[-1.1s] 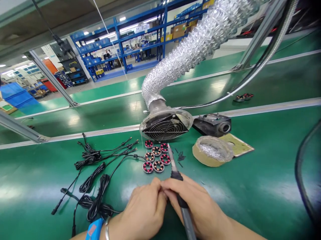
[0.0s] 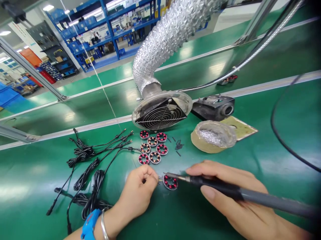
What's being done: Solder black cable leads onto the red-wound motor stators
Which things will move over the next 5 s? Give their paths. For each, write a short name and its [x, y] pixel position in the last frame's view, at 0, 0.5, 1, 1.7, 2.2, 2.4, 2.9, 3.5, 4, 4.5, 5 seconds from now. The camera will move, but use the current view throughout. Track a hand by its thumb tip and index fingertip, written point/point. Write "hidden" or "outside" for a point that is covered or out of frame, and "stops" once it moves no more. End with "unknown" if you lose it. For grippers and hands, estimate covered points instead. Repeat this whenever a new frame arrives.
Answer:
soldering iron: [226, 189] [227, 188] [225, 201] [210, 189] [189, 192] [187, 191] [185, 189] [232, 203] [230, 202] [239, 207] [236, 202]
bundled black cable: [93, 203] [95, 201] [96, 201] [95, 201] [94, 202] [94, 202] [95, 201] [96, 203] [98, 202] stops
thin solder wire: [113, 112] [112, 113] [111, 113] [110, 112] [109, 112] [108, 112] [108, 111] stops
left hand: [157, 177]/[154, 183] [157, 177]/[156, 184] [158, 177]/[156, 184] [159, 176]/[157, 186] [160, 179]/[160, 189] [162, 178]/[159, 190] [159, 178]/[155, 186] [160, 177]/[157, 186] stops
right hand: [199, 183]/[190, 177] [198, 180]/[193, 181] [201, 194]/[190, 191] [187, 179]/[177, 172] [173, 182]/[164, 184] [172, 182]/[162, 185] [171, 180]/[160, 177] [203, 192]/[186, 182] [205, 197]/[195, 196] [209, 198]/[197, 193] [202, 190]/[189, 179]

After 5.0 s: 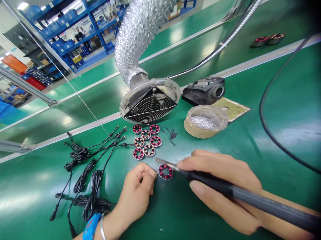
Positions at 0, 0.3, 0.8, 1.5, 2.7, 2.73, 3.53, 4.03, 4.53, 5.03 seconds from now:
soldering iron: [223, 187] [181, 180] [180, 188] [177, 177] [217, 190] [217, 190] [240, 181] [216, 169] [171, 171] [167, 174]
red-wound motor stator: [166, 171] [164, 171] [163, 171] [161, 171] [162, 168] [162, 168] [162, 168] [162, 168] [158, 169] [159, 172]
bundled black cable: [94, 204] [93, 204] [91, 205] [91, 204] [95, 203] [95, 203] [94, 204] [89, 205] stops
thin solder wire: [90, 111] [89, 110] [93, 110] [97, 113] [96, 115] [96, 115] [98, 114] [96, 112] [99, 100] [105, 103]
left hand: [154, 168]/[153, 181] [155, 170]/[155, 187] [155, 173]/[155, 186] [156, 174]/[151, 185] [153, 172]/[151, 185] [153, 172]/[151, 185] [154, 172]/[152, 186] [152, 171]/[149, 178] [152, 173]/[152, 184] [150, 176]/[152, 185]
right hand: [191, 179]/[177, 170] [165, 172]/[156, 175] [167, 181]/[154, 186] [165, 175]/[154, 171] [196, 186]/[182, 184] [196, 187]/[182, 185] [213, 176]/[198, 163] [190, 161]/[184, 161] [164, 170]/[155, 172] [160, 173]/[151, 176]

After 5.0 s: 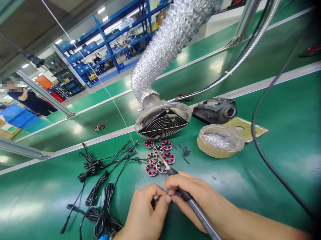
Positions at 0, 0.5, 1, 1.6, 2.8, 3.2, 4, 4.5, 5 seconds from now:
soldering iron: [185, 193] [187, 192] [186, 197] [183, 203] [187, 199] [191, 191] [195, 191] [196, 191] [193, 201]
red-wound motor stator: [175, 191] [176, 193] [179, 197] hidden outside stops
red-wound motor stator: [151, 169] [151, 169] [151, 169] [151, 169] [170, 192] [173, 194] [177, 198] [176, 196] [175, 200]
thin solder wire: [123, 119] [123, 120] [122, 121] [140, 113] [117, 121] [123, 119] [138, 120] [130, 121] [120, 121]
left hand: [166, 195]/[167, 205] [163, 194]/[165, 204] [164, 195]/[166, 206] [163, 237]/[174, 222] [158, 192]/[166, 193] [161, 203]/[166, 195] [172, 204]/[164, 203] [172, 204]/[165, 205] [168, 196]/[163, 201]
right hand: [177, 191]/[168, 194] [180, 194]/[166, 184] [180, 198]/[165, 191] [176, 199]/[163, 197] [178, 198]/[165, 190] [182, 200]/[169, 185] [184, 206]/[173, 187] [185, 203]/[173, 185] [182, 205]/[170, 196]

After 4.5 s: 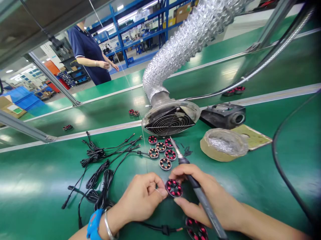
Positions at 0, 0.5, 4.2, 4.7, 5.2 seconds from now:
soldering iron: [196, 185] [191, 193] hidden hidden hidden
thin solder wire: [138, 113] [127, 112] hidden hidden hidden
pair of red-wound stators: [234, 91] [234, 91] hidden hidden [122, 120]
left hand: [171, 194]/[163, 194] [167, 186]/[161, 191] unknown
right hand: [183, 194]/[175, 177] [180, 195]/[171, 185] unknown

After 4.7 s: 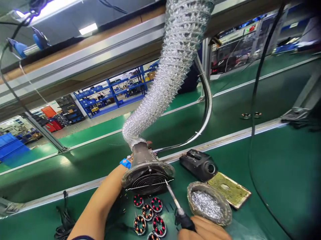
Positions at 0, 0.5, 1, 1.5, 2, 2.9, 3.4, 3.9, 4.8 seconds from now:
thin solder wire: hidden hidden hidden [26, 203] [36, 215] [88, 194] [92, 194] [84, 194] [93, 192]
pair of red-wound stators: hidden [106, 176] [117, 188] stops
left hand: [151, 145]/[151, 142] [114, 174]/[112, 172] [101, 226]/[109, 221] outside outside outside outside outside outside

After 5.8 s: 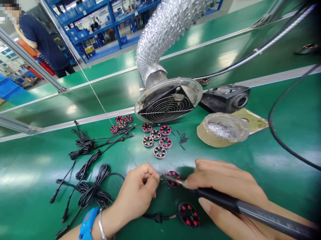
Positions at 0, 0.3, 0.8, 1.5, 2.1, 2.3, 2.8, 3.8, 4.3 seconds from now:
soldering iron: [227, 202] [235, 203] [230, 203] [233, 205] [216, 187] [189, 186] [188, 186] [204, 181] [238, 193]
right hand: [203, 193]/[188, 194] [207, 190]/[195, 190] [206, 196]/[191, 193] [208, 196]/[192, 192] [187, 173]/[175, 164] [169, 174]/[161, 177] [171, 176]/[161, 177] [181, 169]/[168, 161] [209, 190]/[199, 189]

